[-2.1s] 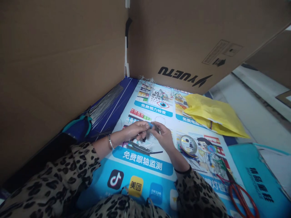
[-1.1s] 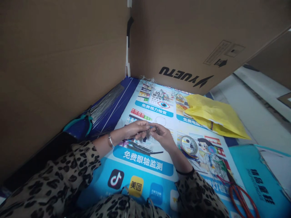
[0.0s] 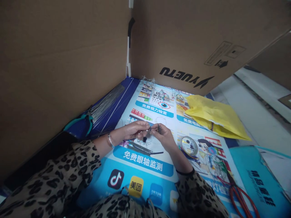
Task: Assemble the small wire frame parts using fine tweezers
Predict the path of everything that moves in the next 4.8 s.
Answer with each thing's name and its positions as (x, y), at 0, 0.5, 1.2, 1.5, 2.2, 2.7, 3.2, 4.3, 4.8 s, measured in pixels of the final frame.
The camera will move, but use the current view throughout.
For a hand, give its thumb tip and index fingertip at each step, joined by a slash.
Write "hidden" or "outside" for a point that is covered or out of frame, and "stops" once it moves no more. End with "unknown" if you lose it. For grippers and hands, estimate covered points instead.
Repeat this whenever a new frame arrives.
black fine tweezers: (158, 128) (160, 128) (161, 127) (161, 127) (160, 128) (162, 127) (164, 125) (157, 127) (153, 127)
small silver wire frame: (151, 128) (151, 129) (151, 128) (152, 128) (151, 129) (152, 128) (153, 127) (145, 121) (147, 124)
left hand: (150, 127)/(146, 130) (152, 130)/(149, 131) (151, 130)/(149, 130) (151, 130)/(149, 130) (153, 132)/(150, 137) (152, 131)/(151, 135) (152, 127)/(150, 131) (145, 121)/(144, 123) (147, 124)/(146, 125)
right hand: (152, 132)/(152, 128) (153, 131)/(153, 129) (154, 130)/(154, 127) (154, 130)/(152, 127) (153, 129)/(153, 129) (154, 129)/(154, 128) (157, 126)/(155, 126) (154, 130)/(155, 127) (152, 129)/(156, 125)

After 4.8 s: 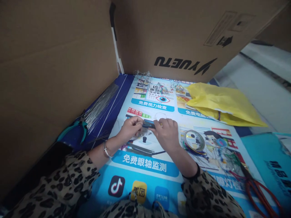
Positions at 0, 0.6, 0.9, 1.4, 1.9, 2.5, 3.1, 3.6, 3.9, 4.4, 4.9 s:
right hand: (151, 128)/(154, 122) (151, 129)/(155, 123) (151, 129)/(155, 124) (151, 130)/(155, 127) (150, 129)/(155, 127) (151, 129)/(156, 126) (151, 129)/(155, 128) (150, 129)/(154, 129) (151, 128)/(156, 127) (151, 129)/(155, 126) (153, 131)/(157, 127)

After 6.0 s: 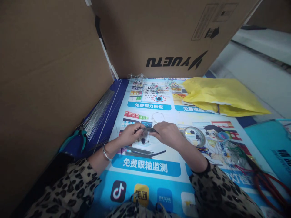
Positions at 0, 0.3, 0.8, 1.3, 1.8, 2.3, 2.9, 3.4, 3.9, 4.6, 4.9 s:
left hand: (143, 130)/(145, 132) (143, 127)/(143, 128) (142, 128)/(142, 127) (143, 131)/(141, 133) (141, 127)/(143, 127) (141, 126)/(143, 127) (140, 124)/(141, 125) (141, 126)/(143, 126) (141, 127)/(143, 127) (143, 128)/(145, 129) (143, 128)/(145, 129)

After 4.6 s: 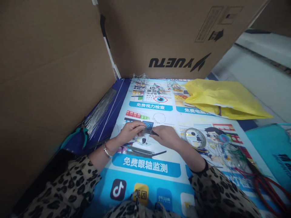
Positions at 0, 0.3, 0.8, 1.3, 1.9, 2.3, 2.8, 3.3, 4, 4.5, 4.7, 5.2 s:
black fine tweezers: (153, 133) (153, 133) (153, 132) (153, 132) (152, 130) (152, 129) (154, 128) (151, 132) (148, 145) (147, 144) (147, 146) (154, 142)
small silver wire frame: (145, 128) (145, 128) (145, 128) (145, 127) (145, 126) (143, 124) (141, 122) (141, 123) (139, 120) (129, 120) (131, 124) (144, 144)
left hand: (144, 127)/(146, 128) (145, 128)/(147, 128) (145, 128)/(147, 128) (144, 127)/(146, 128) (143, 125)/(145, 126) (142, 124)/(143, 126) (140, 121)/(142, 123) (140, 123)/(142, 124) (139, 122)/(141, 120) (126, 121)/(129, 118) (129, 127)/(132, 126) (139, 146)/(142, 150)
right hand: (151, 135)/(153, 133) (150, 136)/(153, 134) (151, 135)/(153, 133) (150, 134)/(153, 133) (150, 133)/(154, 132) (152, 131)/(154, 130) (153, 130)/(155, 129) (149, 135)/(150, 132) (144, 153)/(147, 144) (145, 149)/(148, 145) (145, 149)/(148, 145) (150, 146)/(150, 145)

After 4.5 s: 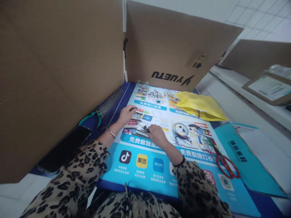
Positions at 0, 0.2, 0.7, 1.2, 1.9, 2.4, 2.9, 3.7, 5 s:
black fine tweezers: (147, 130) (147, 131) (154, 127) (158, 111) (157, 112) (154, 113) (155, 111) (164, 106) (161, 110)
small silver wire frame: (137, 110) (140, 111) (148, 126) (155, 106) (154, 110) (153, 112) (152, 112) (154, 109) (153, 112)
left hand: (136, 110)/(137, 109) (139, 112)/(140, 113) (144, 127)/(146, 130) (150, 110)/(152, 112) (150, 113)/(150, 116) (149, 114)/(150, 116) (149, 114)/(149, 115) (153, 110)/(153, 110) (152, 112)/(150, 113)
right hand: (146, 133)/(148, 132) (146, 134)/(148, 132) (151, 129)/(151, 129) (156, 116)/(154, 116) (156, 116)/(155, 116) (156, 116)/(155, 117) (157, 115)/(155, 115) (156, 110)/(157, 109) (154, 112)/(155, 111)

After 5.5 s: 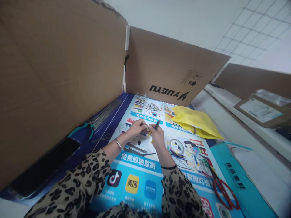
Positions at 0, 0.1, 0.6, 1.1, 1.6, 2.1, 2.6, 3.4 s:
black fine tweezers: (157, 125) (156, 126) (148, 129) (148, 130) (148, 129) (147, 130) (147, 130) (149, 135)
small silver wire frame: (148, 127) (147, 124) (143, 123) (144, 125) (143, 125) (143, 125) (143, 125) (146, 128)
left hand: (148, 126)/(145, 127) (147, 123)/(144, 124) (142, 119)/(139, 119) (143, 122)/(140, 121) (144, 123)/(140, 122) (143, 122)/(140, 122) (144, 122)/(139, 121) (145, 126)/(143, 126)
right hand: (150, 126)/(150, 126) (151, 125)/(151, 126) (151, 130)/(150, 128) (150, 129)/(150, 127) (150, 129)/(149, 127) (150, 130)/(149, 127) (149, 130)/(148, 127) (145, 137)/(148, 141)

